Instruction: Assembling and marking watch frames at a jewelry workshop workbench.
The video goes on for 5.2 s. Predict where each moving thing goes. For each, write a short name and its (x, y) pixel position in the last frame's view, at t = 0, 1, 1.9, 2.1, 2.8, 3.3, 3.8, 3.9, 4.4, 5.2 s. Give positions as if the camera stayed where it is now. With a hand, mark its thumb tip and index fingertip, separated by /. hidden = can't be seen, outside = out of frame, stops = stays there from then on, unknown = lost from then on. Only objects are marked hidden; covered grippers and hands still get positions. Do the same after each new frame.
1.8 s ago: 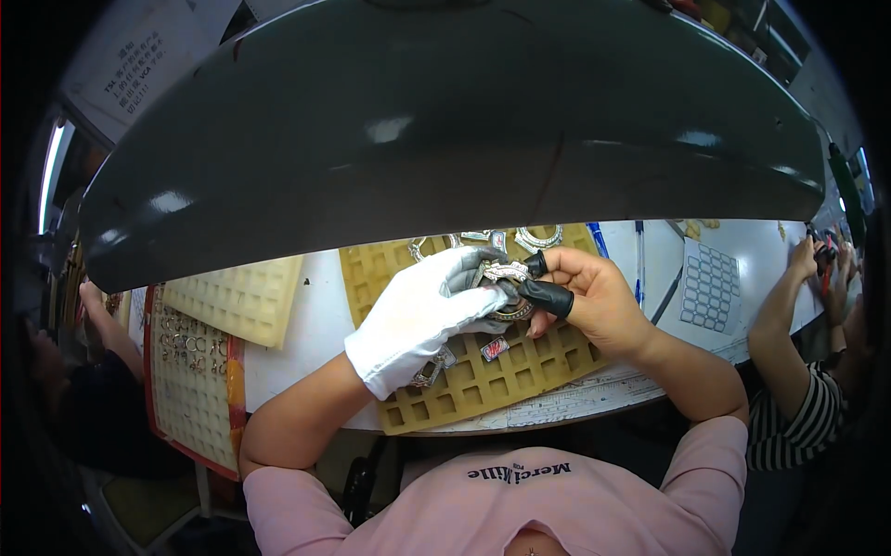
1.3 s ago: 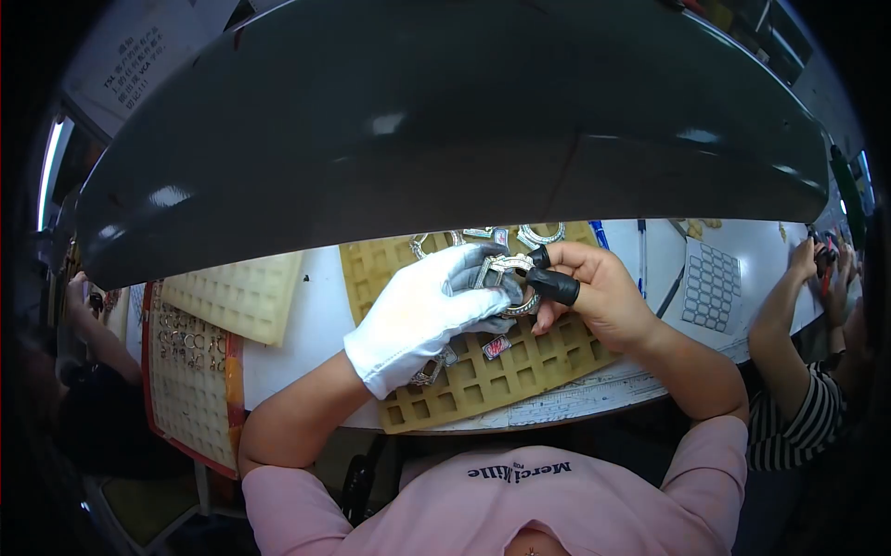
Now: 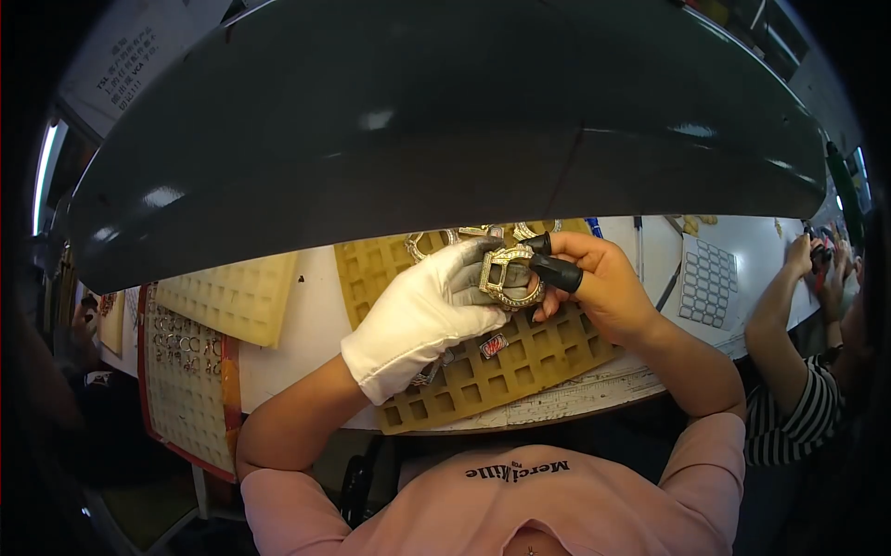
jeweled silver watch frame: (511, 277) (515, 266) (512, 276) (512, 276) (512, 321) (498, 277) (501, 277) (500, 278) (500, 279) (504, 293)
left hand: (509, 314)/(498, 245) (513, 309)/(505, 268) (517, 318)/(508, 292) (521, 318)/(513, 292) (490, 306)/(519, 284) (479, 283)/(489, 257) (493, 296)/(488, 260) (496, 296)/(489, 263) (497, 308)/(487, 272) (518, 333)/(499, 298)
right hand: (537, 266)/(522, 264) (538, 263)/(516, 244) (527, 286)/(493, 256) (531, 285)/(496, 257) (522, 301)/(493, 294) (537, 303)/(535, 277) (545, 282)/(538, 267) (545, 281)/(539, 267) (556, 280)/(542, 267) (542, 279)/(543, 269)

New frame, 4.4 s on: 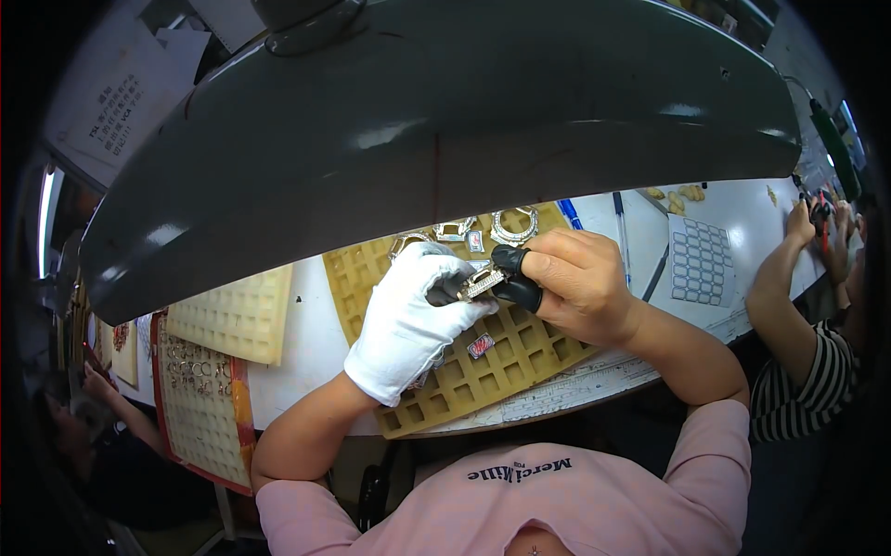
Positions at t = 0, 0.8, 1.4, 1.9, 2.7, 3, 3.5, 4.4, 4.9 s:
jeweled silver watch frame: (482, 282) (486, 295) (489, 300) (498, 278) (499, 280) (496, 285) (494, 274) (493, 273) (496, 297)
left hand: (483, 310)/(469, 276) (505, 333)/(483, 301) (509, 325)/(488, 305) (495, 318)/(480, 282) (499, 321)/(482, 282) (504, 318)/(488, 284) (498, 302)/(487, 270) (495, 314)/(492, 254) (499, 303)/(507, 269)
right hand: (538, 278)/(519, 266) (523, 278)/(521, 268) (528, 287)/(514, 275) (518, 273)/(503, 264) (509, 278)/(502, 261) (523, 278)/(514, 255) (517, 279)/(513, 275) (532, 246)/(530, 268) (535, 285)/(519, 274)

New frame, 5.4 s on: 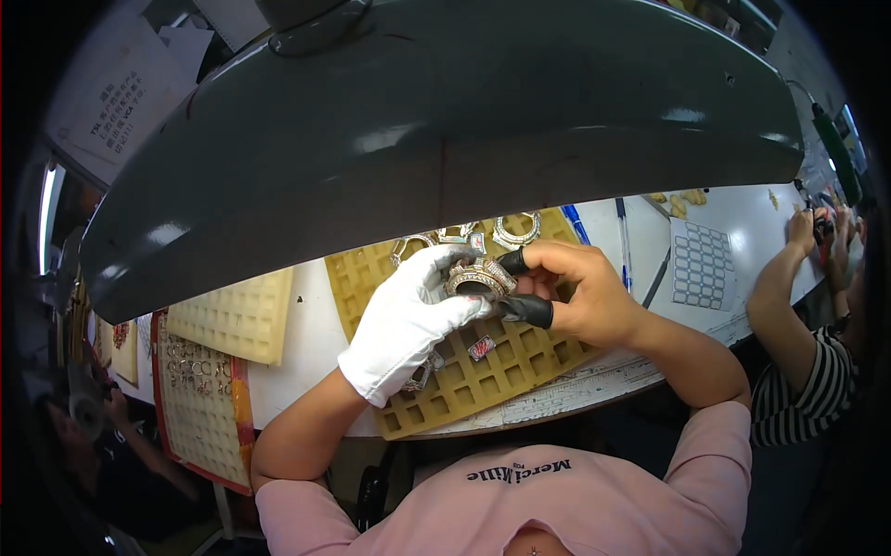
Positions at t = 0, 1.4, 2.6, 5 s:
jeweled silver watch frame: (480, 281) (493, 288) (497, 299) (504, 297)
left hand: (479, 302)/(470, 255) (498, 317)/(495, 288) (514, 333)/(504, 312) (499, 306)/(502, 309)
right hand: (511, 307)/(511, 284) (513, 293)/(510, 260) (515, 296)/(497, 272) (528, 294)/(503, 282)

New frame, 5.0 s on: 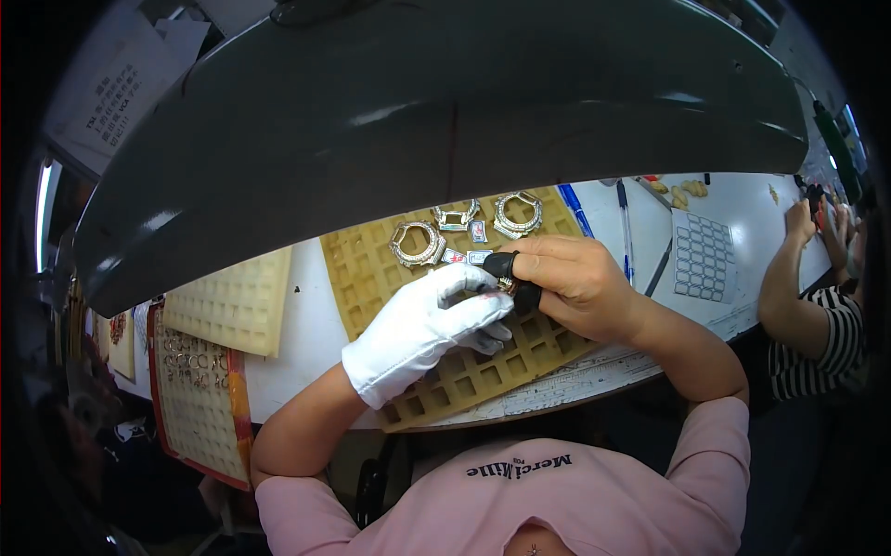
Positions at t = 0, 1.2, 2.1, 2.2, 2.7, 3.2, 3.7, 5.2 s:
jeweled silver watch frame: (504, 286) (504, 282) (506, 276) (507, 274) (506, 273) (505, 275) (499, 267) (491, 275)
left hand: (499, 296)/(502, 299) (492, 297)/(504, 296) (493, 300)/(504, 284) (493, 291)/(503, 282) (493, 308)/(503, 280) (496, 295)/(500, 293) (497, 298)/(487, 261) (475, 282)/(480, 230)
right hand: (528, 284)/(502, 271) (522, 273)/(499, 257) (517, 268)/(495, 250) (516, 270)/(494, 251) (517, 269)/(497, 251) (518, 279)/(499, 260) (515, 272)/(508, 251) (508, 310)/(500, 294)

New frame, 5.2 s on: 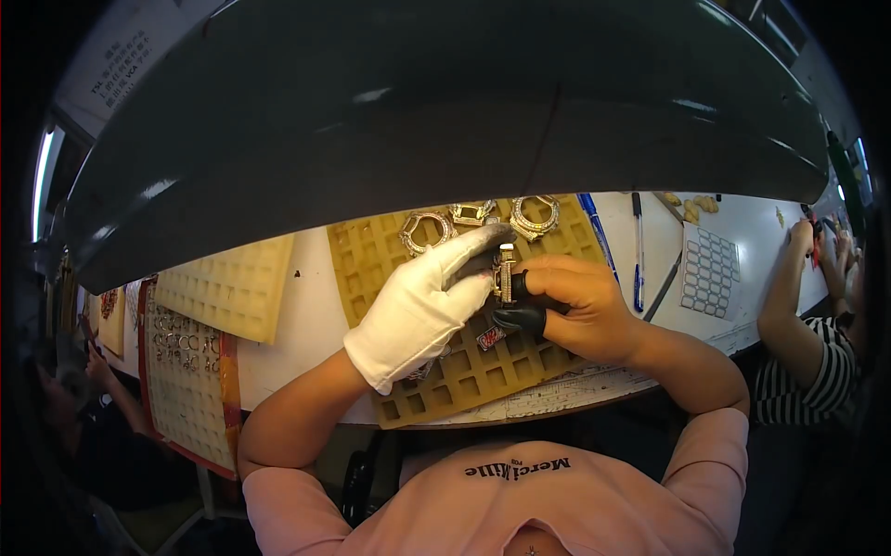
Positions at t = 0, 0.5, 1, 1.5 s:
jeweled silver watch frame: (504, 274) (501, 270) (501, 274) (484, 277)
left hand: (488, 280)/(496, 226) (473, 292)/(496, 229) (528, 322)/(507, 224) (514, 306)/(496, 228)
right hand: (519, 311)/(512, 294) (519, 309)/(516, 294) (517, 314)/(514, 294) (540, 309)/(510, 294)

